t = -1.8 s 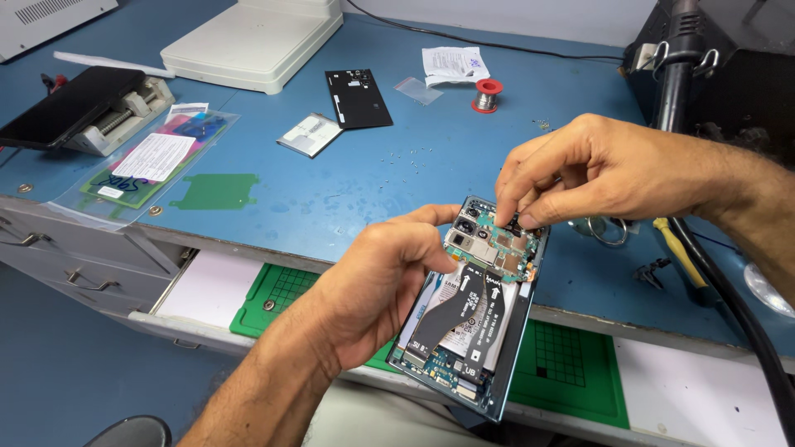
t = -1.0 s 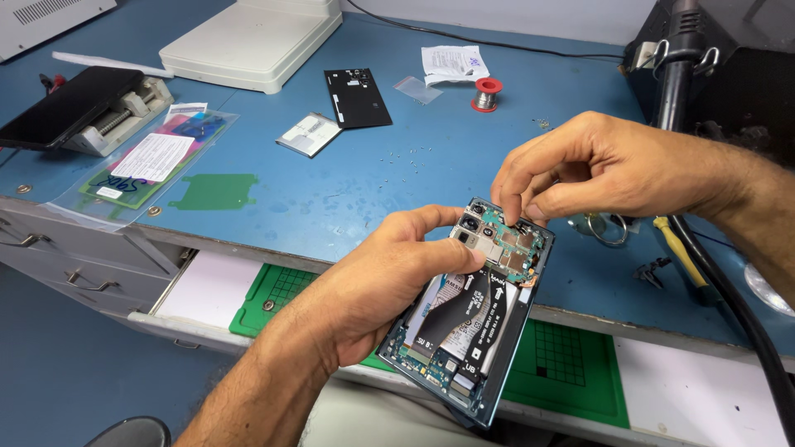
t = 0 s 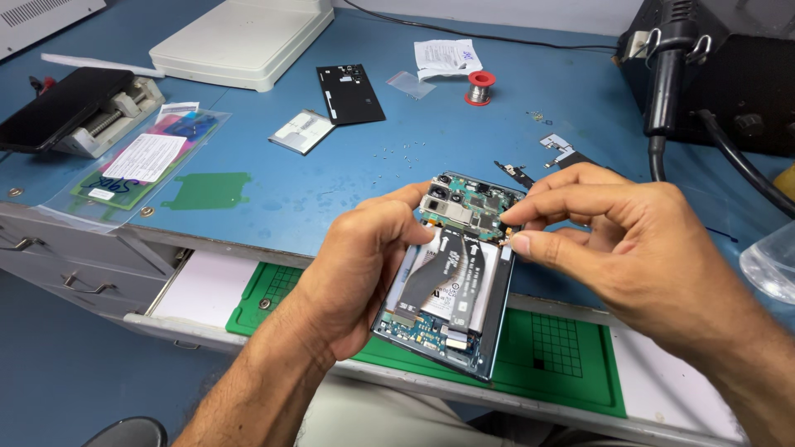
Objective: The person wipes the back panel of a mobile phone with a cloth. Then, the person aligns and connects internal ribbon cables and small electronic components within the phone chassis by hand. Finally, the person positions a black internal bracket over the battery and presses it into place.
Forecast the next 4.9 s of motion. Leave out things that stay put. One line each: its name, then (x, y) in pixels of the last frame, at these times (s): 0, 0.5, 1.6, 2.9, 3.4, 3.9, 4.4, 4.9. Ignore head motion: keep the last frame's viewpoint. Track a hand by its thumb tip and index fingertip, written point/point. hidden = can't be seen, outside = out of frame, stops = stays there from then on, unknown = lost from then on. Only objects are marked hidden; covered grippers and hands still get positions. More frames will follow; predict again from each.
opened smartphone chassis: (452, 273) (463, 264) (475, 263) (509, 272) (507, 286) (504, 294) (502, 297) (507, 285)
left hand: (417, 234)/(465, 200) (459, 214)/(457, 168) (453, 212)/(429, 170) (458, 191)/(477, 138) (458, 198)/(513, 216) (458, 209)/(492, 242) (453, 202)/(497, 238) (495, 266)/(510, 245)
right hand: (523, 250)/(517, 229) (543, 246)/(524, 220) (520, 247)/(521, 230) (556, 166)/(538, 158) (530, 183)/(523, 179) (521, 191)/(518, 196) (524, 190)/(515, 192) (566, 176)/(540, 180)

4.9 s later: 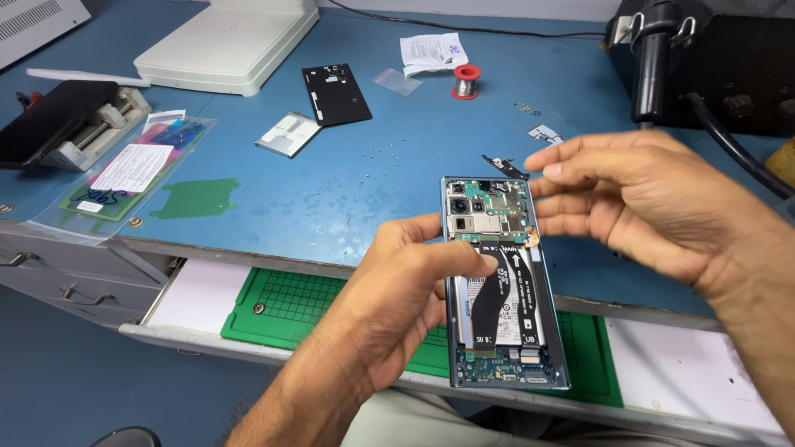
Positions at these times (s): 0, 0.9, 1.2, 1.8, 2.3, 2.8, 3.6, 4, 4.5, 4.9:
opened smartphone chassis: (499, 279) (510, 278) (517, 278) (506, 266) (514, 256) (518, 258) (512, 258) (516, 257) stops
left hand: (485, 261)/(501, 239) (510, 276)/(512, 233) (518, 279)/(523, 233) (514, 262)/(509, 226) (521, 257)/(513, 228) (528, 261)/(524, 228) (519, 259)/(515, 215) (524, 257)/(520, 210) (525, 260)/(525, 208) (527, 261)/(528, 216)
right hand: (556, 166)/(531, 172) (554, 237)/(524, 220) (554, 239)/(525, 213) (548, 236)/(547, 221) (550, 220)/(546, 225) (549, 228)/(553, 228) (568, 213)/(559, 214) (568, 217)/(564, 215) (570, 215)/(575, 215) (564, 214)/(576, 209)

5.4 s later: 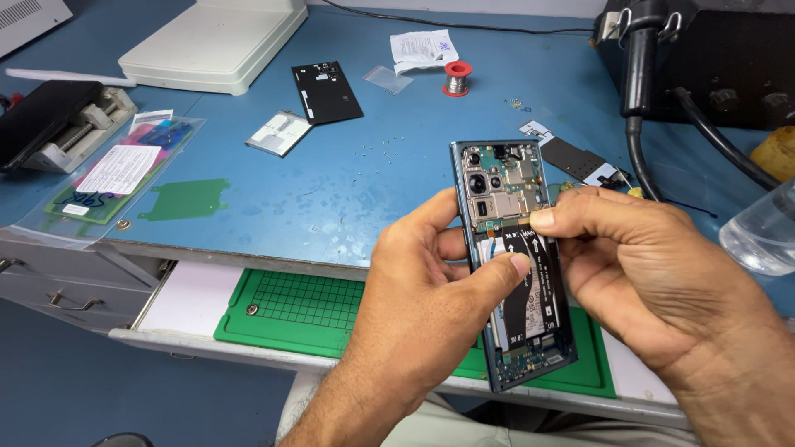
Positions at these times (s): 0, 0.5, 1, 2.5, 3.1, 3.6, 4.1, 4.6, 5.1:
opened smartphone chassis: (513, 261) (518, 263) (525, 260) (544, 276) (538, 269) (522, 276) (522, 273) (519, 277) (505, 284)
left hand: (520, 263)/(521, 211) (522, 262)/(522, 208) (529, 265)/(532, 212) (551, 289)/(556, 231) (536, 279)/(537, 224) (542, 245)/(529, 232) (532, 237)/(526, 245) (530, 238)/(525, 235) (519, 244)/(505, 246)
right hand: (549, 209)/(557, 205) (559, 205)/(564, 205) (566, 214)/(571, 207) (588, 228)/(569, 224) (597, 232)/(593, 210) (573, 231)/(576, 224) (575, 237)/(580, 221) (576, 237)/(577, 220) (549, 240)/(553, 231)

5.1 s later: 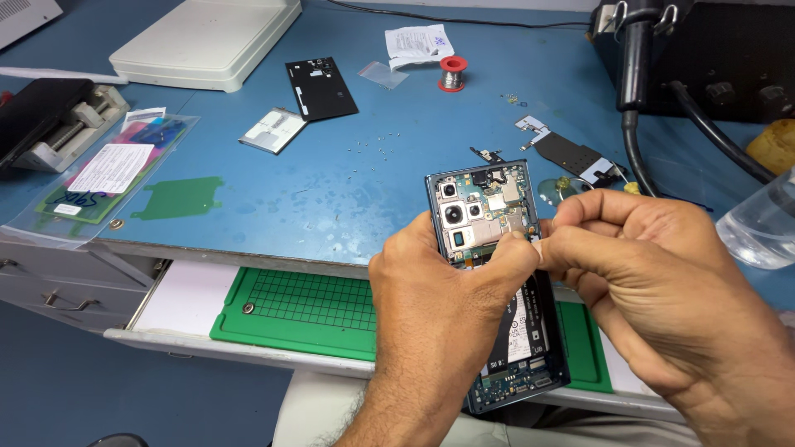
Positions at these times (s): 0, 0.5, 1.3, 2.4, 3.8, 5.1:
opened smartphone chassis: (502, 283) (501, 281) (512, 250) (558, 213) (537, 280) (540, 300)
left hand: (516, 242)/(502, 244) (515, 236)/(505, 237) (533, 235)/(521, 205) (567, 234)/(556, 174) (555, 270)/(554, 234) (550, 288)/(546, 261)
right hand: (546, 238)/(550, 228) (543, 235)/(538, 236) (575, 201)/(562, 189) (609, 184)/(584, 172) (600, 165)/(548, 186) (567, 182)/(534, 205)

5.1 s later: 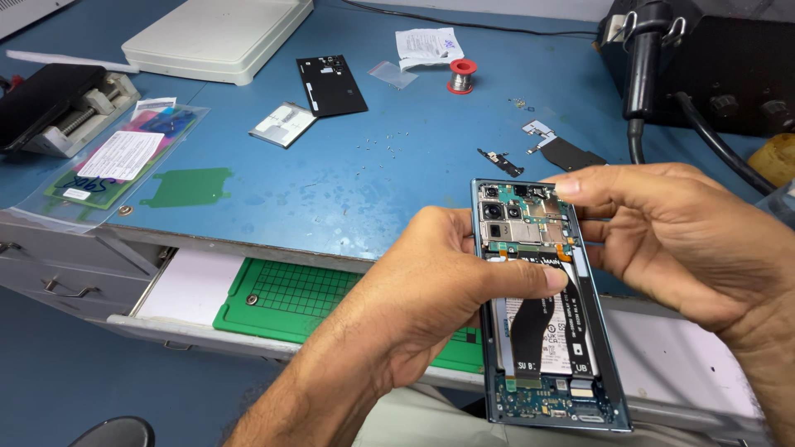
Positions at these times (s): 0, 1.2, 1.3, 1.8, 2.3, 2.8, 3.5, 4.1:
opened smartphone chassis: (543, 298) (565, 295) (569, 292) (520, 248) (521, 245) (487, 208) (490, 160) (465, 176)
left hand: (555, 284)/(551, 258) (524, 245)/(546, 217) (518, 246)/(547, 215) (482, 215)/(479, 183) (503, 224)/(498, 176) (485, 208)/(449, 162) (505, 216)/(426, 143) (498, 227)/(419, 152)
right hand: (574, 182)/(540, 204) (559, 186)/(545, 191) (561, 181)/(547, 185) (571, 268)/(537, 266) (570, 270)/(551, 242) (576, 237)/(538, 239) (562, 245)/(552, 231) (539, 243)/(527, 241)

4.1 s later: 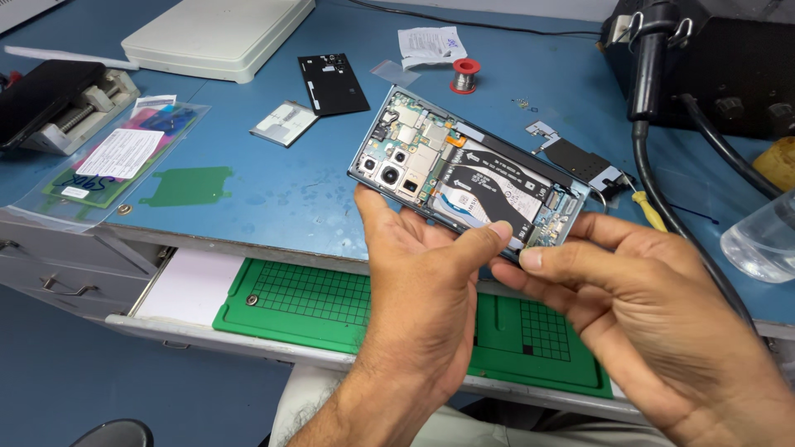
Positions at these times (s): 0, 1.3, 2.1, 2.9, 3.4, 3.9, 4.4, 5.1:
opened smartphone chassis: (468, 178) (468, 190) (468, 192) (462, 197) (460, 200) (457, 204) (491, 217) (486, 229)
left hand: (503, 229)/(422, 152) (520, 205)/(439, 163) (519, 194)/(426, 171) (529, 215)/(430, 184) (518, 223)/(427, 188) (490, 213)/(421, 180) (463, 202)/(475, 153) (458, 198)/(468, 173)
right hand: (543, 245)/(530, 243) (568, 199)/(556, 193) (563, 200)/(555, 198) (565, 211)/(559, 215) (558, 213)/(546, 212) (565, 209)/(538, 208) (541, 223)/(516, 228) (501, 262)/(511, 198)

